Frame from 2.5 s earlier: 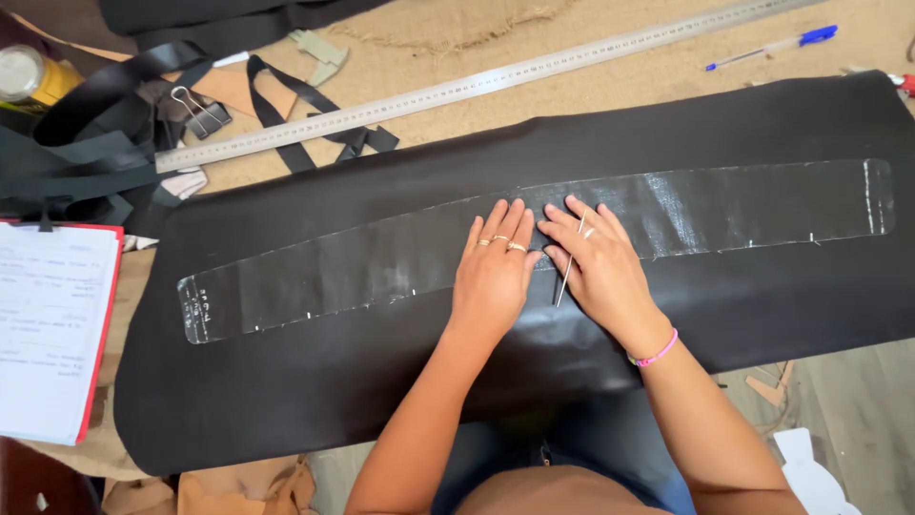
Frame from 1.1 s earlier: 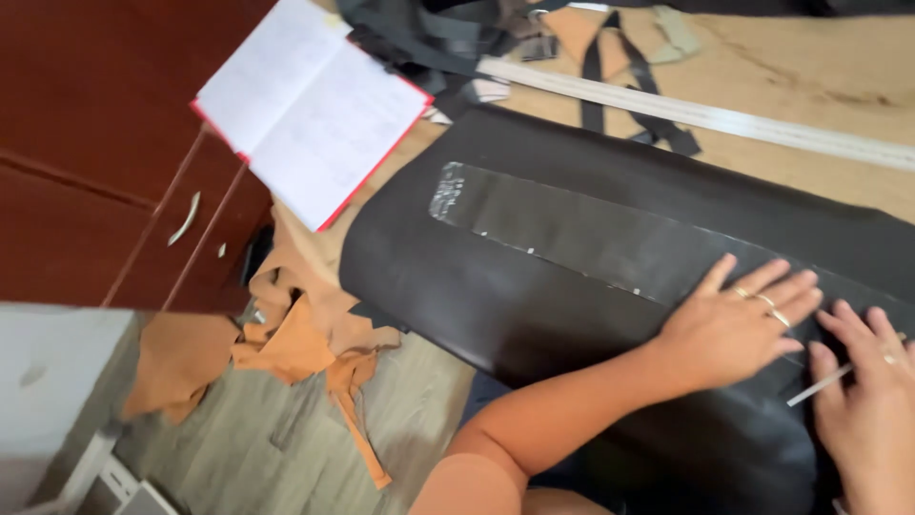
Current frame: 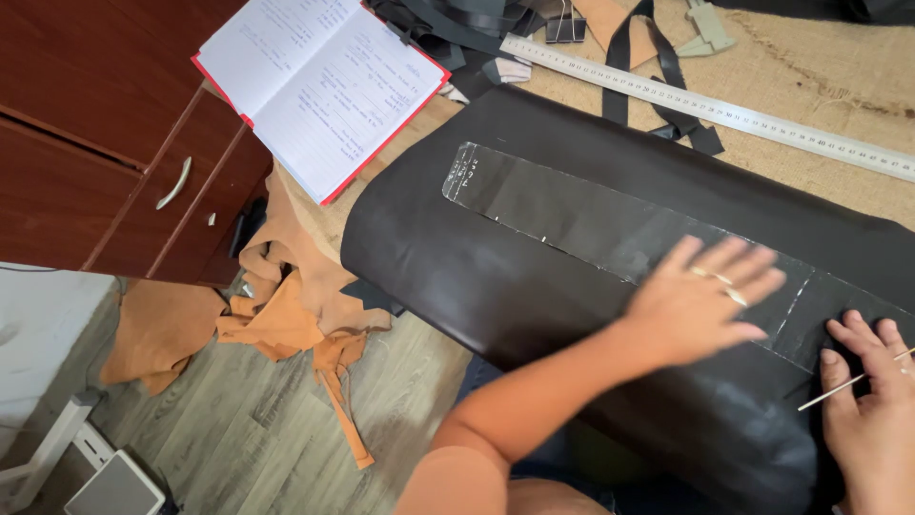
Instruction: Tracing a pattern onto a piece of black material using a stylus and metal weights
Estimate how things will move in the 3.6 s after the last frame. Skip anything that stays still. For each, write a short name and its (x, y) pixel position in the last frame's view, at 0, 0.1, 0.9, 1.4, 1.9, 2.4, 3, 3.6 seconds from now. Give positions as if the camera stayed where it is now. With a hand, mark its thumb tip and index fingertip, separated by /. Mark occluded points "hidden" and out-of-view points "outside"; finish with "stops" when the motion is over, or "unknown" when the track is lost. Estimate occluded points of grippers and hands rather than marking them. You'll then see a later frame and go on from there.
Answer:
thin silver stylus: (849, 382) (847, 382) (816, 389) (801, 381) outside outside outside outside
left hand: (763, 332)/(778, 272) (707, 305)/(715, 245) (544, 211)/(508, 159) (774, 311)/(831, 287) (773, 315)/(819, 284) (768, 314)/(815, 284) (767, 314)/(816, 286) (775, 322)/(822, 291)
right hand: (830, 358)/(831, 325) (829, 358)/(832, 325) (825, 349)/(823, 321) (812, 350)/(822, 324) outside outside outside outside

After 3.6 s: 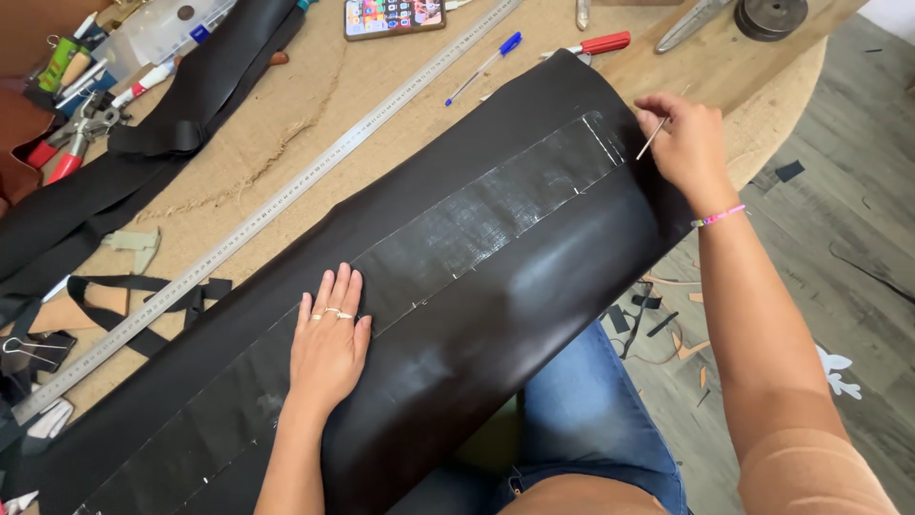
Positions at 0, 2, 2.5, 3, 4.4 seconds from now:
thin silver stylus: (653, 136) hidden (594, 169) (593, 171) (812, 21)
round metal weight: (773, 11) hidden hidden hidden outside
left hand: (365, 316)/(357, 274) (159, 451)/(90, 487) (155, 458)/(80, 502) (343, 342)/(303, 303) (375, 325)/(361, 287)

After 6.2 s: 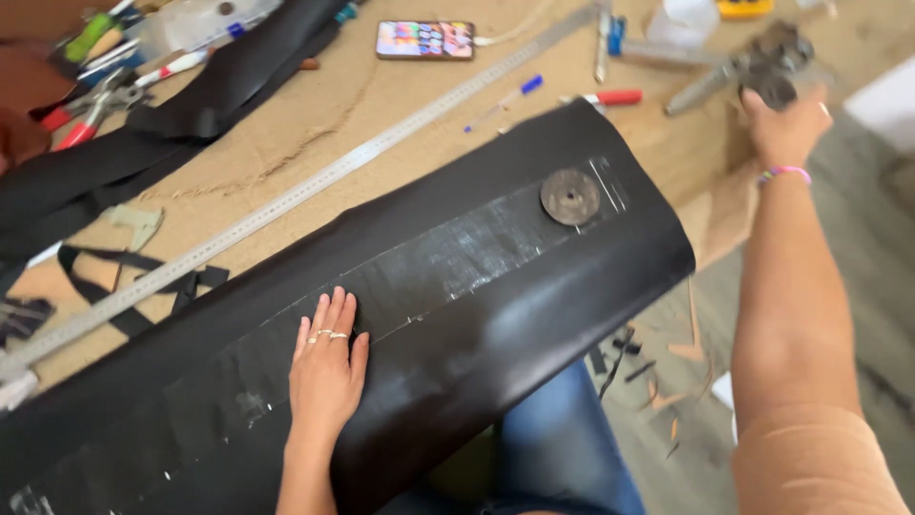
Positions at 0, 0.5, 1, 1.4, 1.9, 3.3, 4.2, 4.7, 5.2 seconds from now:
thin silver stylus: hidden hidden hidden (320, 321) (177, 411) (522, 248) (346, 256) stops
round metal weight: (772, 94) (625, 169) (454, 256) (296, 335) (155, 435) (78, 510) stops
left hand: (359, 336)/(349, 299) (292, 384)/(256, 356) (145, 482)/(89, 483) (129, 492)/(70, 497) outside (409, 352)/(413, 300) (411, 355)/(424, 301) stops

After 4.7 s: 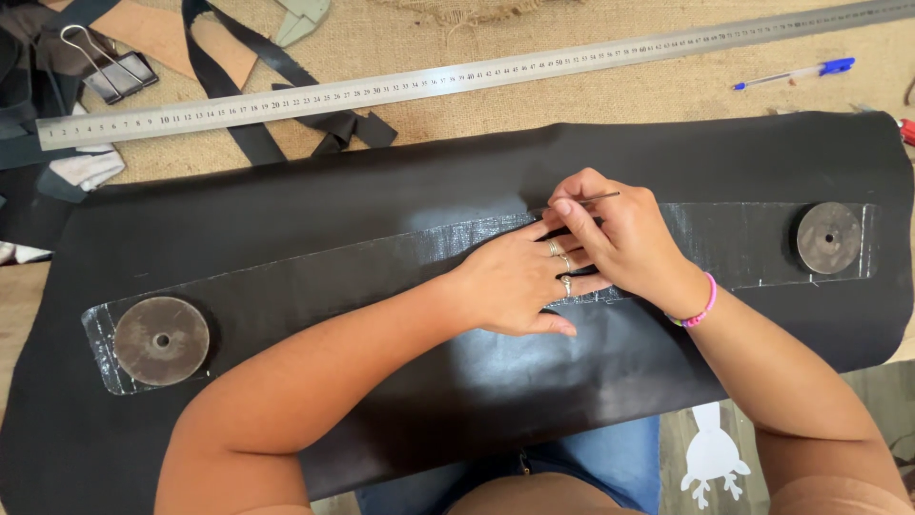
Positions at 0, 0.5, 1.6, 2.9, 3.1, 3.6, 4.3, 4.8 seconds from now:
thin silver stylus: (583, 202) (588, 200) (644, 205) (678, 208) (639, 206) (695, 204) (744, 207) (787, 208)
left hand: (578, 336)/(613, 279) (578, 334)/(614, 278) (578, 336)/(616, 277) (625, 326)/(664, 264) (626, 329)/(633, 271) (627, 324)/(669, 261) (687, 325)/(719, 260) (709, 320)/(755, 254)
right hand: (556, 203)/(553, 205) (562, 203)/(562, 206) (612, 204)/(607, 204) (654, 209)/(658, 205) (617, 210)/(621, 208) (667, 209)/(671, 205) (720, 208)/(723, 208) (761, 208)/(762, 206)

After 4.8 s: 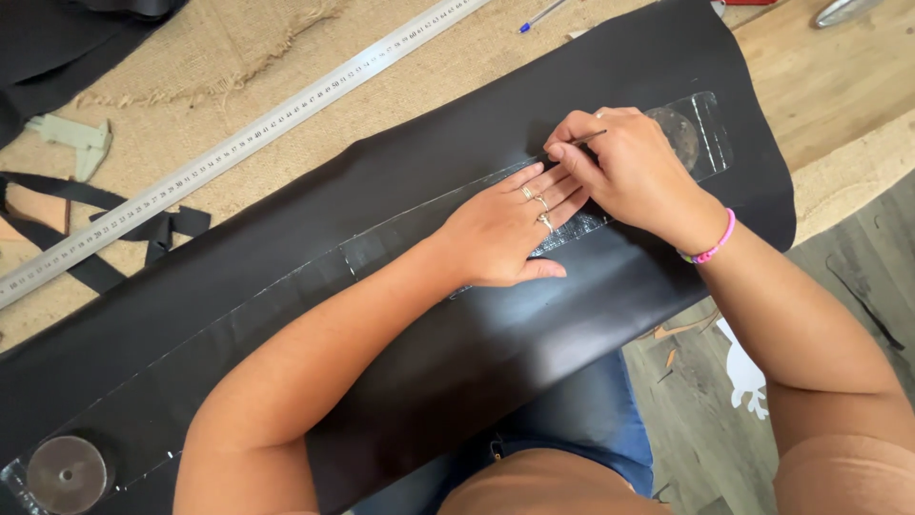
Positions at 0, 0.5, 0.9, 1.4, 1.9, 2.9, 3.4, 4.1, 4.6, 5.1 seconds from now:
thin silver stylus: (578, 142) (517, 164) (701, 116) (730, 128) (738, 147) (574, 138) (607, 127) (691, 93) (733, 82) (739, 82)
left hand: (566, 273)/(588, 191) (567, 274)/(549, 221) (571, 270)/(588, 188) (612, 261)/(622, 169) (610, 260)/(624, 172) (607, 264)/(603, 196) (610, 260)/(620, 175) (609, 262)/(625, 171) stops
right hand: (549, 153)/(558, 147) (492, 176)/(503, 173) (670, 84)/(650, 97) (632, 182)/(692, 118) (723, 122)/(679, 127) (557, 130)/(552, 148) (591, 117)/(587, 131) (683, 76)/(669, 103) (731, 62)/(710, 90) (741, 61)/(718, 86)

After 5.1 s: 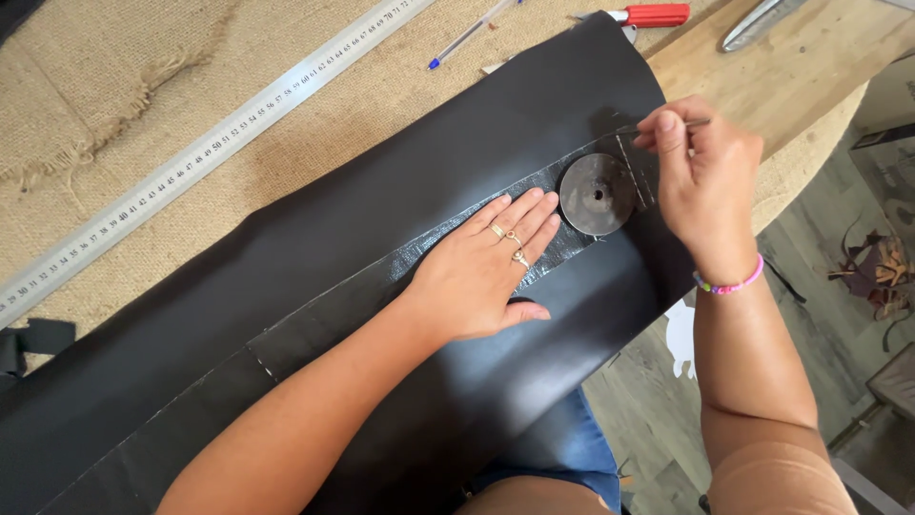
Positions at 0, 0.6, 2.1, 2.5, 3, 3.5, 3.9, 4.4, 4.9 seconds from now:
thin silver stylus: (666, 127) (679, 119) (698, 218) (694, 218) (695, 213) (696, 211) (680, 219) (627, 255) (647, 240)
left hand: (550, 316)/(557, 218) (550, 312)/(557, 219) (535, 267)/(566, 243) (540, 267)/(569, 246) (541, 271)/(581, 251) (542, 274)/(580, 249) stops
right hand: (667, 109)/(645, 128) (693, 100)/(668, 120) (716, 207)/(675, 219) (712, 205)/(672, 218) (698, 202)/(660, 219) (697, 199)/(663, 223) (679, 208)/(649, 232) (616, 250)/(594, 254) (637, 233)/(611, 247)

